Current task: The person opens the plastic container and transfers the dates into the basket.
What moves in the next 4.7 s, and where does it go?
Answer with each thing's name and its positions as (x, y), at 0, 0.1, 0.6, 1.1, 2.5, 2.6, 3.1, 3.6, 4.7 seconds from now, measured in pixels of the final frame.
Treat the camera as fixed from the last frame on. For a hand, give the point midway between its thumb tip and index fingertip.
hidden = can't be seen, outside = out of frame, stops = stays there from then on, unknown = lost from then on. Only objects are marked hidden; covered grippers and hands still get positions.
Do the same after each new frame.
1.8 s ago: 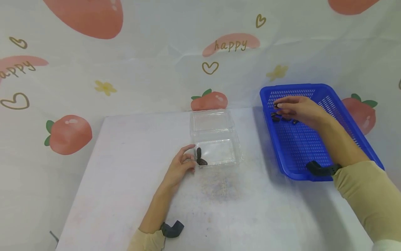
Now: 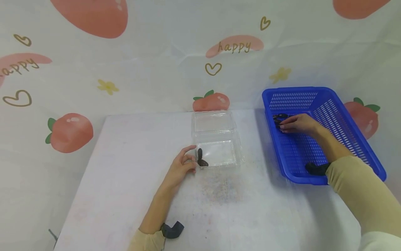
dark brown date: (200, 153) (200, 153) (200, 153) (200, 153) (200, 153) (200, 153) (200, 153) (200, 153) (218, 141)
right hand: (281, 126) (280, 126) (285, 123) (289, 108) (211, 148) (208, 149) (202, 151) (199, 155) (217, 141)

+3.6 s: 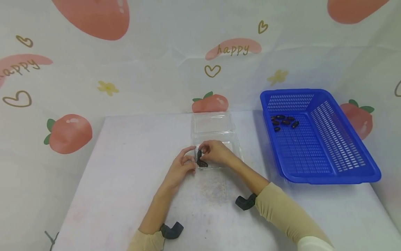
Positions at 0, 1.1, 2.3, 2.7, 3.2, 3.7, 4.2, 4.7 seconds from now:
dark brown date: (199, 154) (217, 141) (281, 118) (287, 121) (291, 128) (289, 129) (286, 131) (287, 131)
right hand: (198, 155) (216, 141) (282, 119) (291, 119) (294, 127) (294, 129) (291, 130) (293, 127)

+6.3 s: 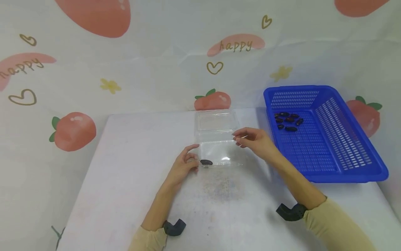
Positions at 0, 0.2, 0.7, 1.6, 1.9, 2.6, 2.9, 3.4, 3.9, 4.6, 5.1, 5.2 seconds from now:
dark brown date: (206, 162) (206, 162) (206, 162) (204, 161) (204, 161) (204, 161) (206, 159) (222, 148) (245, 140) (284, 122) (301, 121) (303, 121)
right hand: (234, 138) (225, 143) (210, 153) (204, 163) (203, 162) (203, 162) (205, 158) (219, 147) (242, 141) (286, 122) (303, 119) (304, 119)

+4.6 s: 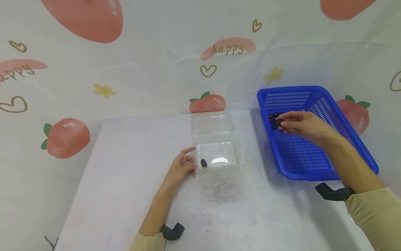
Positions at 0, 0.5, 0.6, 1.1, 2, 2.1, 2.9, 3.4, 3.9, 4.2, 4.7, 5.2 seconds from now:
dark brown date: (278, 123) (294, 121) (296, 121) (301, 127) (297, 129) stops
right hand: (280, 122) (296, 119) (297, 119) (302, 125) (303, 128) (303, 128) (299, 120) (285, 121) (258, 128) (241, 134) (216, 144) (206, 154)

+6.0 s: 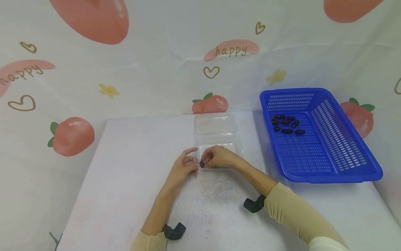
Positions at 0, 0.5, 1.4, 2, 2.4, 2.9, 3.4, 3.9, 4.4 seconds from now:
dark brown date: (203, 164) (205, 162) (216, 150) (241, 135) (262, 128) (278, 125) (280, 129) (280, 134) hidden
right hand: (203, 165) (201, 164) (214, 149) (241, 133) (263, 126) (281, 123) (285, 127) (282, 134) unknown

